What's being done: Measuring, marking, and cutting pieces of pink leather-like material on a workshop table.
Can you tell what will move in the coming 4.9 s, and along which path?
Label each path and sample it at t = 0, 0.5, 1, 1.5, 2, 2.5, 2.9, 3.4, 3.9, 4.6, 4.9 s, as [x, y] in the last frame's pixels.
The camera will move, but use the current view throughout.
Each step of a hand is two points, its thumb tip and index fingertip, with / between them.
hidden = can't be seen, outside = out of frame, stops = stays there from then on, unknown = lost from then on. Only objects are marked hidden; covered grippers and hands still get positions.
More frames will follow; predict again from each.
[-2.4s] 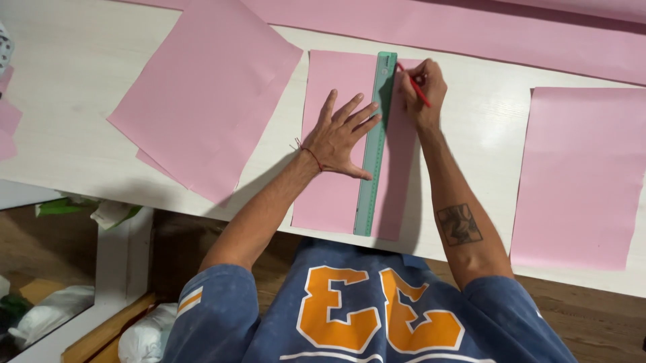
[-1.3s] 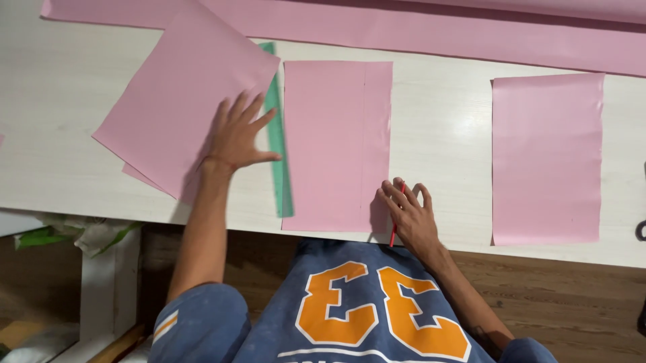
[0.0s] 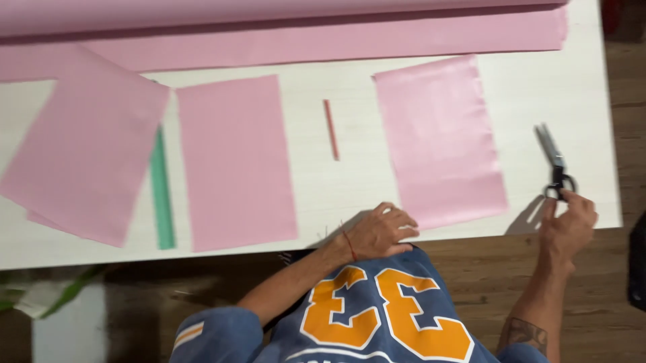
black-handled scissors: [556, 166] [578, 145] [517, 213] [447, 238] [426, 222] [426, 220] [426, 220] [428, 215] [433, 208] [440, 199] [445, 199]
pink leather sheet: [440, 143] [440, 143] [440, 143] [440, 143] [392, 117] [395, 118] [397, 121] [399, 122] [404, 121] [413, 119] [418, 116]
left hand: [410, 247]/[415, 234] [416, 208]/[410, 185] [414, 198]/[415, 192] [399, 193]/[399, 193] [399, 196]/[402, 198] [404, 194]/[402, 201] [405, 194]/[402, 203] [406, 196]/[402, 206] [410, 199]/[406, 209] [411, 204]/[410, 211] [415, 210]/[414, 210]
right hand: [549, 199]/[561, 195] [537, 174]/[558, 161] [470, 233]/[459, 226] [429, 256]/[416, 266] [411, 247]/[402, 253] [413, 248]/[404, 252] [416, 250]/[404, 250] [415, 247]/[407, 253] [417, 241]/[410, 250] [420, 232]/[413, 242] [423, 231]/[414, 239]

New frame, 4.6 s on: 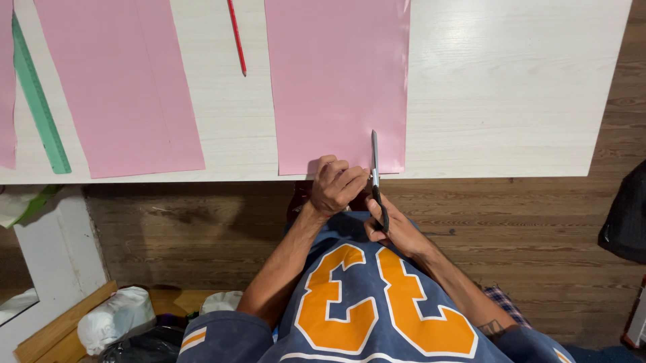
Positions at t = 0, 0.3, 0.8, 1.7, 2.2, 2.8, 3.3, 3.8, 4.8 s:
black-handled scissors: [376, 182] [379, 181] [378, 184] [377, 167] [375, 152] [376, 131] [376, 111] [374, 93] [376, 58]
pink leather sheet: [339, 71] [345, 68] [342, 71] [339, 65] [338, 63] [338, 60] stops
left hand: [366, 167]/[363, 175] [368, 174]/[367, 173] [362, 191]/[363, 180] [363, 188]/[362, 179] [370, 193]/[362, 177] [374, 196]/[362, 178] stops
right hand: [371, 198]/[364, 207] [375, 197]/[366, 204] [374, 201]/[363, 205] [373, 183]/[362, 189] [372, 167]/[362, 175] [371, 147]/[365, 156] [369, 127]/[363, 136] [371, 108]/[365, 122] [370, 73]/[370, 93]

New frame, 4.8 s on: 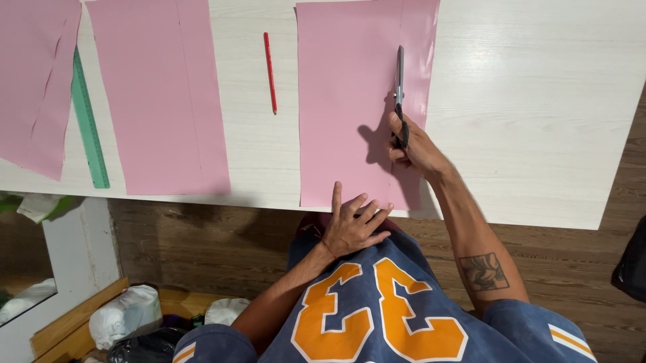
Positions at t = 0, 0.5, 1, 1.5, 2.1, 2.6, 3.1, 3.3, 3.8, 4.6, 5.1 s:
black-handled scissors: [399, 99] [401, 75] [404, 49] [464, 79] [504, 154] [391, 228] [379, 213] [381, 213] [445, 187] [378, 181] [417, 201]
pink leather sheet with pencil line: [163, 97] [163, 97] [163, 97] [163, 97] [163, 97] [163, 97] [163, 97] [163, 97] [163, 97] [209, 104] [240, 98]
pink leather sheet: [364, 104] [364, 103] [366, 103] [353, 110] [340, 115] [328, 100] [326, 88] [324, 87] [299, 88] [348, 75] [338, 96]
narrow pink leather strip: hidden hidden hidden [412, 113] [440, 118] [426, 105] stops
left hand: [391, 227]/[390, 205] [392, 227]/[391, 206] [393, 226]/[391, 204] [392, 224]/[391, 206] [413, 220]/[405, 198] [351, 182]/[350, 180] [337, 169]/[336, 172] [333, 169]/[333, 172] [312, 174]/[312, 171] [204, 183]/[215, 168] [289, 161]/[325, 173]
right hand: [392, 113]/[391, 130] [396, 88]/[395, 107] [397, 60]/[397, 81] [470, 86]/[444, 98] [506, 166]/[483, 166] [396, 247]/[404, 273] [378, 233]/[368, 241] [382, 233]/[372, 240] [407, 212]/[419, 201] [358, 193]/[374, 163] [389, 182]/[401, 177]

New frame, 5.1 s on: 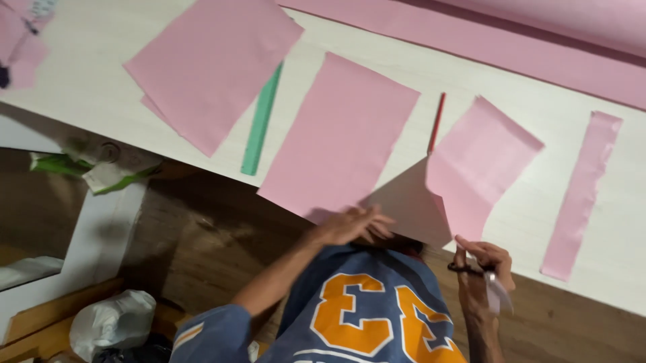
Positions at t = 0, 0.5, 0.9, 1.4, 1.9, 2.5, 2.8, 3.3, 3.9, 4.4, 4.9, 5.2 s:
black-handled scissors: [487, 274] [416, 256] [453, 241] [483, 239] [510, 254] [434, 265] [416, 254] [421, 250] stops
pink leather sheet with pencil line: [339, 141] [339, 141] [339, 141] [342, 164] [350, 99] [394, 120] [401, 125] [412, 131] [410, 134] stops
pink leather sheet: [474, 171] [397, 143] [215, 42] [222, 84] stops
left hand: [372, 207]/[393, 224] [354, 122]/[372, 107] [182, 87]/[174, 70] [312, 258]/[338, 220] [300, 157]/[309, 137] [411, 202]/[411, 178] [407, 209]/[409, 209] [420, 213]/[417, 219] stops
right hand: [459, 248]/[473, 247] [394, 278]/[408, 249] [428, 259]/[437, 251] [459, 247]/[453, 250] [490, 257]/[482, 257] [437, 280]/[420, 281] [420, 267]/[404, 273] [418, 266]/[407, 274] [412, 267]/[405, 273] stops

